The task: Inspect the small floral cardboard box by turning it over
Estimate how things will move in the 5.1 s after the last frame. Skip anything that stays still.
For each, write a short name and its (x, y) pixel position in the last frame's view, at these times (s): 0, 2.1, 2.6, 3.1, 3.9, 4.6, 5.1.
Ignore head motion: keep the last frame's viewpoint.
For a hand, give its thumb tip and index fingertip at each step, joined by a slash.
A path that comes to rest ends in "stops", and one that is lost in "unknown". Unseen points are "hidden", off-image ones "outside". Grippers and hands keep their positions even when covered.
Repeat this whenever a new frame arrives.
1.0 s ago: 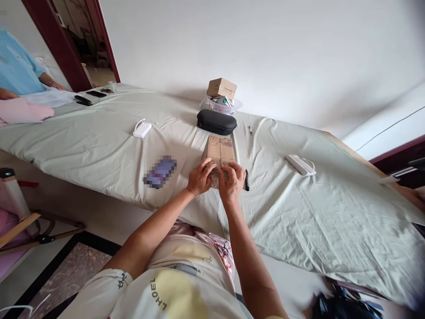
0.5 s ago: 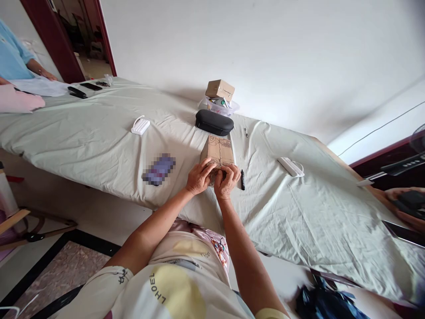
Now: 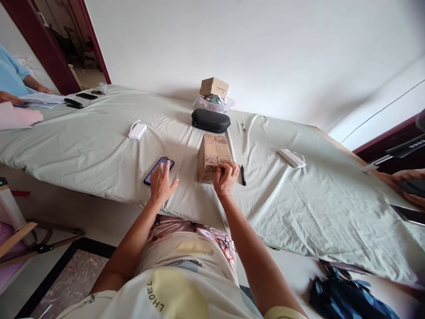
left hand: (175, 179)/(169, 163) (210, 167)/(211, 159) (207, 167)/(206, 159) (210, 164)/(211, 157) (197, 166)/(196, 163) (200, 168)/(200, 159) (201, 168)/(199, 167)
right hand: (219, 169)/(218, 166) (233, 167)/(227, 162) unknown

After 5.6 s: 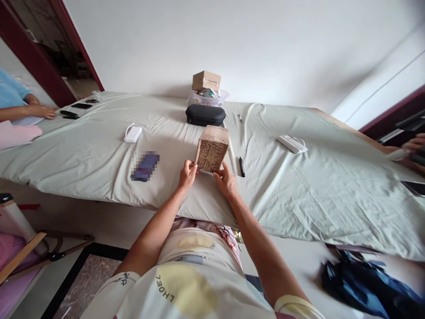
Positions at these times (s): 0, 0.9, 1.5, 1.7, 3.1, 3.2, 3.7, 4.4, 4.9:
small floral cardboard box: (212, 150) (211, 151) (210, 150) (208, 151) (213, 150) (214, 151) (208, 158) (210, 154) (207, 153)
left hand: (196, 162)/(194, 165) (210, 173)/(189, 153) (208, 176)/(192, 154) (206, 176)/(191, 154) (195, 167)/(190, 152) (193, 164)/(192, 152) (187, 159)/(182, 154) (202, 170)/(202, 160) (198, 167)/(197, 159)
right hand: (213, 171)/(219, 161) (210, 179)/(209, 178) (208, 181)/(207, 179) (208, 181)/(206, 178) (232, 162)/(237, 164) (238, 161)/(238, 164) (227, 168)/(225, 166) (228, 163)/(229, 158) (227, 163)/(223, 165)

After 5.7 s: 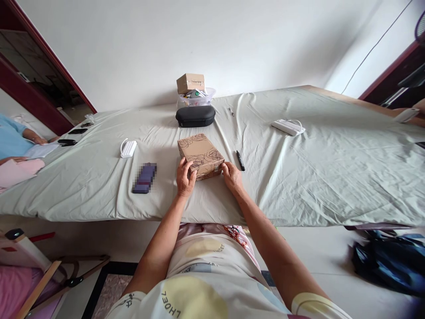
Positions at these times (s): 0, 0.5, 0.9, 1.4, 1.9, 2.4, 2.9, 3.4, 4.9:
right hand: (222, 162)/(219, 166) (222, 162)/(219, 166) (222, 162)/(219, 166) (222, 162)/(219, 167) (222, 162)/(219, 167) (222, 163)/(219, 167) (222, 163)/(219, 167) (219, 165)/(217, 167) (213, 172)/(215, 173)

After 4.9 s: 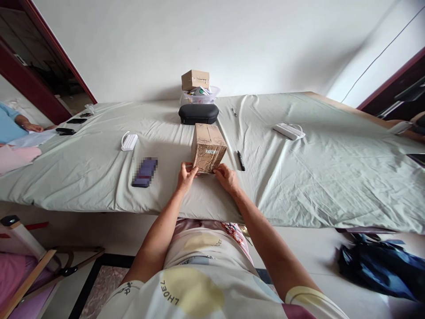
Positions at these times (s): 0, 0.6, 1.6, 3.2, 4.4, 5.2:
left hand: (198, 166)/(192, 165) (189, 164)/(191, 163) (210, 175)/(201, 161) (186, 167)/(182, 159) (191, 166)/(191, 157) (190, 157)/(190, 150)
right hand: (214, 170)/(216, 171) (230, 163)/(230, 161) (210, 174)/(206, 168) (238, 161)/(237, 159) (196, 171)/(192, 157) (226, 157)/(229, 146)

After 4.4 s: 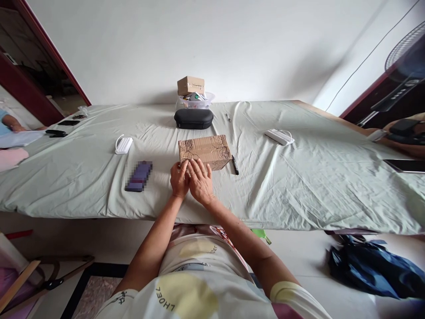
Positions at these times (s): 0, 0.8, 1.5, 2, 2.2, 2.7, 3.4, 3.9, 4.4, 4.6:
black marker pen: (235, 165) hidden hidden (239, 164) (247, 160) (200, 175) (244, 147) (237, 157) (232, 163) (232, 163)
left hand: (186, 170)/(186, 161) (185, 161)/(185, 154) (185, 162)/(184, 155) (189, 172)/(182, 170) (188, 173)/(184, 172) (187, 173)/(186, 169) (186, 173)/(184, 168) (185, 173)/(182, 170) (145, 175)/(134, 173) (147, 182)/(130, 180)
right hand: (191, 175)/(187, 161) (220, 161)/(223, 150) (232, 157)/(231, 151) (228, 168)/(233, 162) (239, 161)/(244, 159) (196, 177)/(195, 173) (238, 151)/(239, 142) (223, 168)/(226, 162) (239, 160)/(238, 156) (238, 160)/(237, 156)

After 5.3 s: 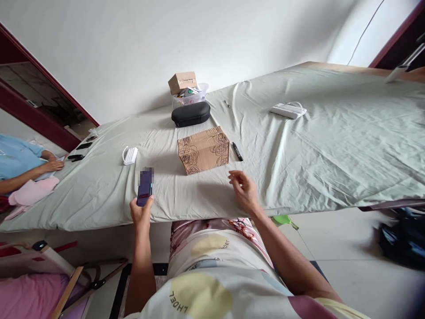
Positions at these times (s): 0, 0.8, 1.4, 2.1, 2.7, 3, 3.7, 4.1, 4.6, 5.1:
small floral cardboard box: (203, 150) (203, 150) (203, 150) (203, 150) (204, 150) (202, 149) (205, 149) (201, 154) (195, 156) (198, 153)
smartphone with lit timer screen: (145, 187) (193, 181) (191, 180) (172, 181) (154, 181) stops
left hand: (149, 195)/(140, 197) (187, 205)/(179, 186) (181, 216)/(176, 188) (179, 197)/(166, 190) (160, 192)/(146, 185) (168, 175)/(158, 167) (190, 166)/(184, 158) (185, 173)/(182, 166) (184, 169)/(177, 162) (200, 171)/(196, 161)
right hand: (229, 175)/(227, 174) (196, 207)/(193, 183) (197, 204)/(196, 180) (188, 200)/(177, 183) (228, 145)/(227, 139) (223, 150)/(223, 143) (224, 152)/(226, 155) (218, 162)/(223, 163) (205, 182)/(204, 181) (204, 178)/(198, 166)

